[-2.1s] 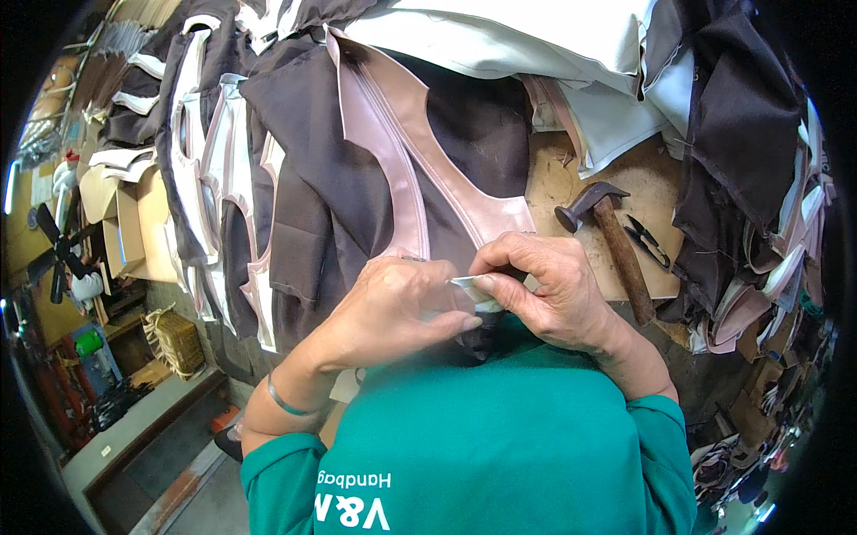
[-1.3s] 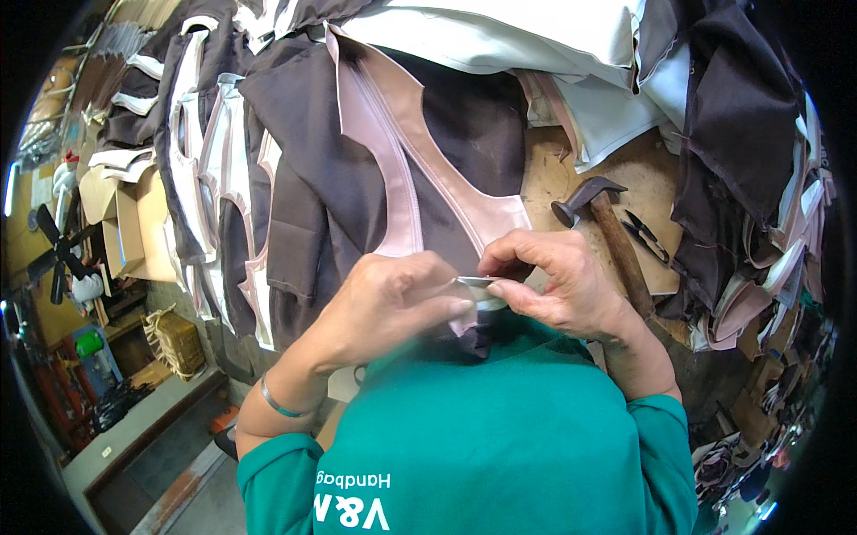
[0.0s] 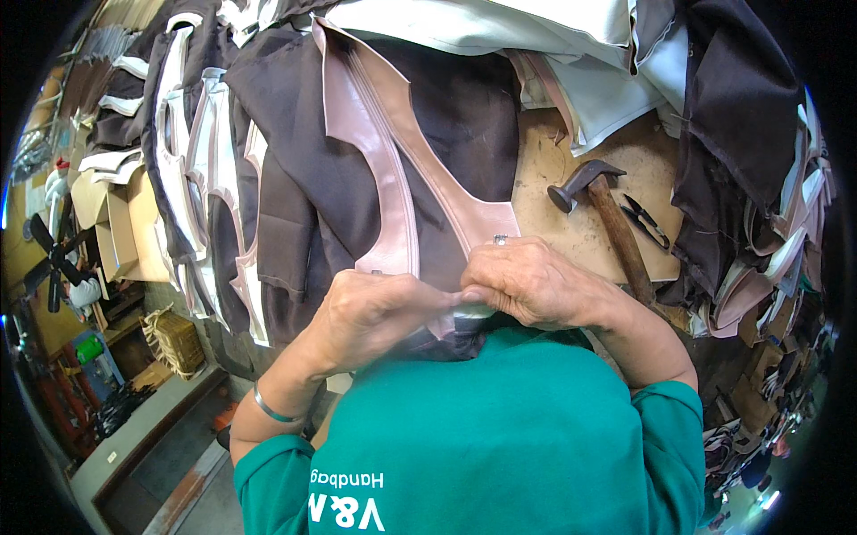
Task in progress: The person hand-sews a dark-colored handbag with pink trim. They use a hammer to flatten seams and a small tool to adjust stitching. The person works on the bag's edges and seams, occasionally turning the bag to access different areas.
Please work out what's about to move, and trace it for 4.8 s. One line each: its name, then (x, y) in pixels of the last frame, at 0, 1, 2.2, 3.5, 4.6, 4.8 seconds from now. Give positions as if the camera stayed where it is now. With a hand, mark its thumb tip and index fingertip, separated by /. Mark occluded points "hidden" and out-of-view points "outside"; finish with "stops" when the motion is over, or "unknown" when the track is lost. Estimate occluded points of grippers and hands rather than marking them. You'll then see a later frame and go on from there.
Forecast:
dark handbag lining with pink trim: (388, 187) (386, 193) (388, 200) (392, 192) (344, 176) (361, 196)
left hand: (438, 314)/(443, 303) (434, 325)/(440, 319) (420, 323)/(430, 308) (395, 234)/(394, 215) (482, 207)/(490, 193) (481, 219)/(485, 202)
right hand: (464, 301)/(476, 292) (453, 317)/(465, 312) (468, 322)/(479, 318) (462, 358)/(480, 344) (526, 256)/(515, 229) (589, 233)/(601, 206)

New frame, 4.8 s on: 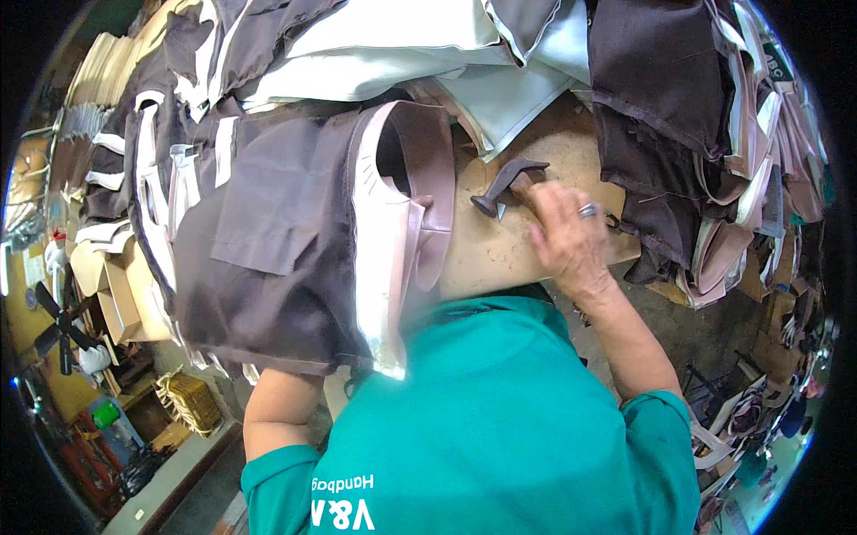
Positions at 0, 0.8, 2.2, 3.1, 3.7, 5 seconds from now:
dark handbag lining with pink trim: (311, 241) (321, 239) (318, 246) (253, 246) (277, 238) (263, 296)
wooden-handled hammer: (533, 203) (522, 189) (513, 266) (518, 204) (459, 221) (459, 221)
left hand: (422, 241)/(422, 225) (433, 255)/(432, 234) (401, 267)/(398, 263) (251, 295)/(278, 279) (320, 322)/(307, 311) (299, 312)/(274, 295)
right hand: (530, 231)/(533, 202) (520, 205)/(489, 171) (513, 270)/(472, 246) (525, 228)/(534, 195) (294, 276)/(276, 258) (337, 191)/(355, 192)

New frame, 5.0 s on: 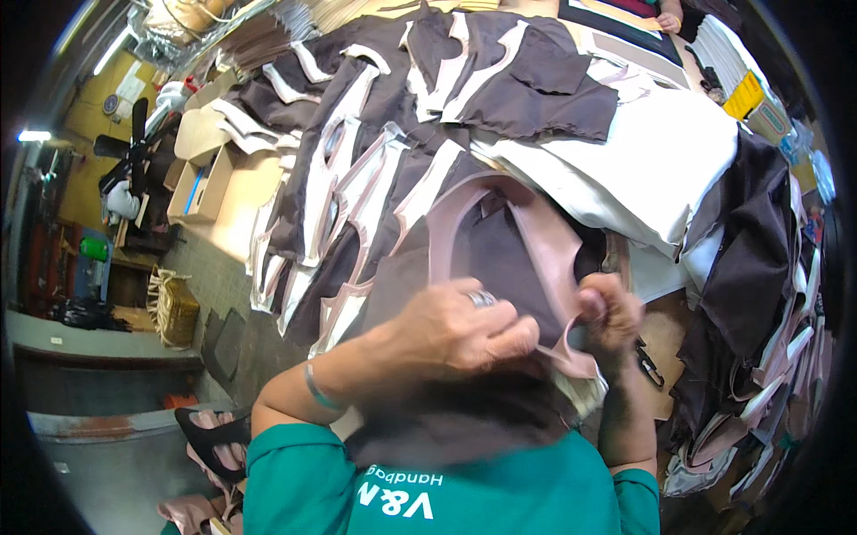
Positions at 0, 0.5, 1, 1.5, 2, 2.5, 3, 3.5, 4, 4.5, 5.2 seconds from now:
dark handbag lining with pink trim: (475, 314) (482, 289) (503, 287) (500, 289) (543, 294) (557, 309) stops
black thread snips: (648, 366) (648, 366) (648, 366) (648, 366) (650, 359) (648, 386) (625, 399) (626, 399) (624, 400) hidden hidden
left hand: (509, 344)/(509, 322) (472, 316)/(475, 293) (497, 336)/(502, 336) (517, 365)/(512, 345) (520, 383)/(512, 364) (602, 374)/(597, 359) (608, 371)/(605, 361) (612, 366)/(606, 366) (608, 367)/(602, 371) (607, 369)/(601, 367) (607, 368)/(602, 374)
right hand: (583, 285)/(579, 289) (533, 309)/(530, 289) (540, 335)/(532, 321) (546, 338)/(545, 321) (638, 360)/(649, 345) (662, 372)/(641, 369) (634, 373)/(606, 371) (635, 370)/(605, 376) (630, 372)/(602, 378) (624, 374)/(602, 378) (621, 373)/(600, 382)

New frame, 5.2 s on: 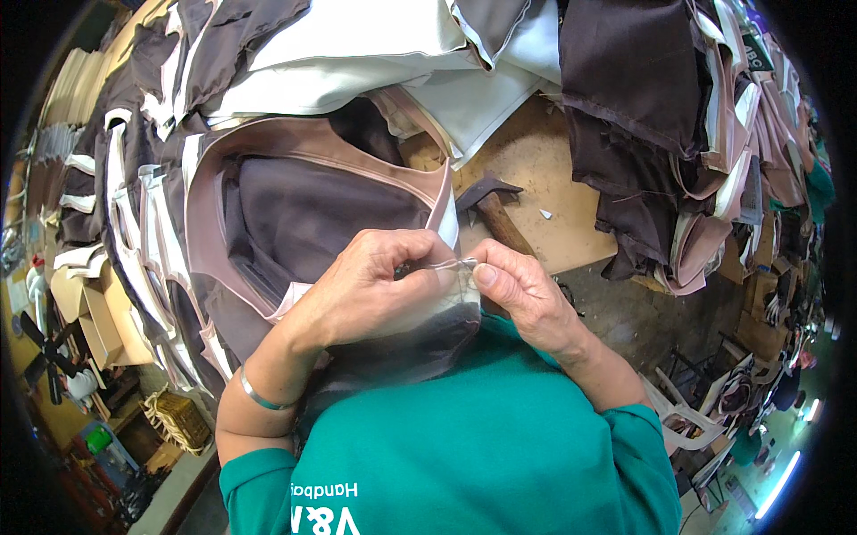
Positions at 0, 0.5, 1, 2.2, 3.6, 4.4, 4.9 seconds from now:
dark handbag lining with pink trim: (335, 251) (338, 249) (339, 248) (331, 244) (290, 260) stops
left hand: (446, 277)/(454, 280) (468, 283)/(470, 275) (459, 288)/(456, 286) (451, 280)/(437, 251) (372, 294)/(366, 288) (368, 295)/(365, 285) (370, 302)/(362, 294)
right hand: (476, 269)/(464, 286) (491, 265)/(478, 285) (490, 269)/(477, 292) (530, 217)/(532, 197) (399, 284)/(390, 293) (396, 284)/(390, 289) (386, 297)/(390, 290)

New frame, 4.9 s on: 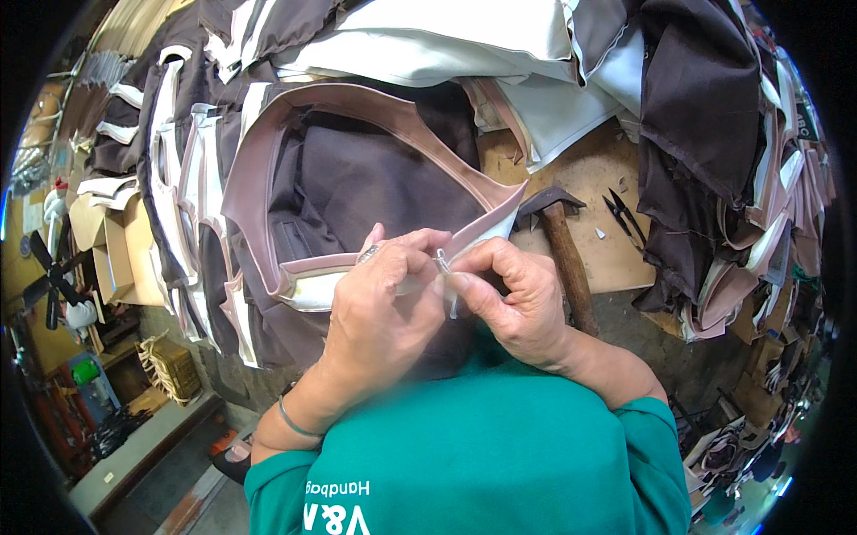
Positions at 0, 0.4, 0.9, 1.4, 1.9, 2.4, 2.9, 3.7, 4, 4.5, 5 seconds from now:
left hand: (434, 282)/(429, 272) (415, 269)/(418, 263) (431, 275)/(428, 268) (443, 308)/(440, 301) (446, 291)/(434, 273) (452, 278)/(450, 265) (463, 290)/(461, 279) (402, 284)/(419, 275) (409, 331)/(394, 296) (436, 346)/(420, 310) (431, 326)/(410, 302)
right hand: (455, 280)/(458, 274) (458, 269)/(451, 276) (451, 275)/(452, 275) (471, 255)/(458, 266) (472, 274)/(468, 265) (490, 272)/(492, 262) (492, 277)/(488, 271) (459, 286)/(445, 234) (428, 285)/(422, 249) (453, 344)/(448, 283) (440, 321)/(436, 287)

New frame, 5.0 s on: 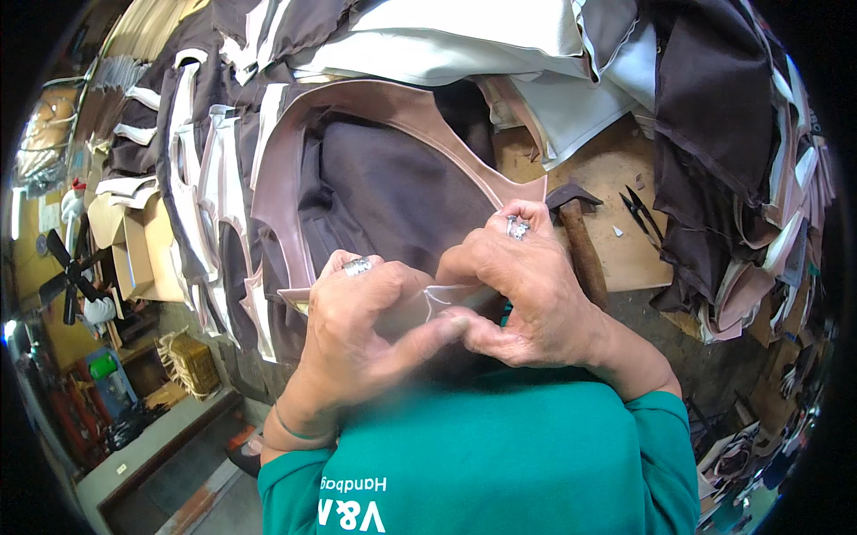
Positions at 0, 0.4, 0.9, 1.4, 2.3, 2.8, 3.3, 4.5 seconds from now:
left hand: (447, 321)/(426, 297) (428, 326)/(427, 306) (432, 307)/(429, 316) (411, 291)/(419, 302) (442, 355)/(435, 327) (443, 329)/(426, 313) (427, 308)/(423, 291) (423, 330)/(445, 313)
right hand: (455, 316)/(451, 283) (457, 300)/(449, 288) (457, 299)/(452, 285) (450, 284)/(451, 277) (453, 293)/(454, 287) (457, 294)/(458, 287) (454, 309)/(455, 294) (461, 308)/(468, 303)

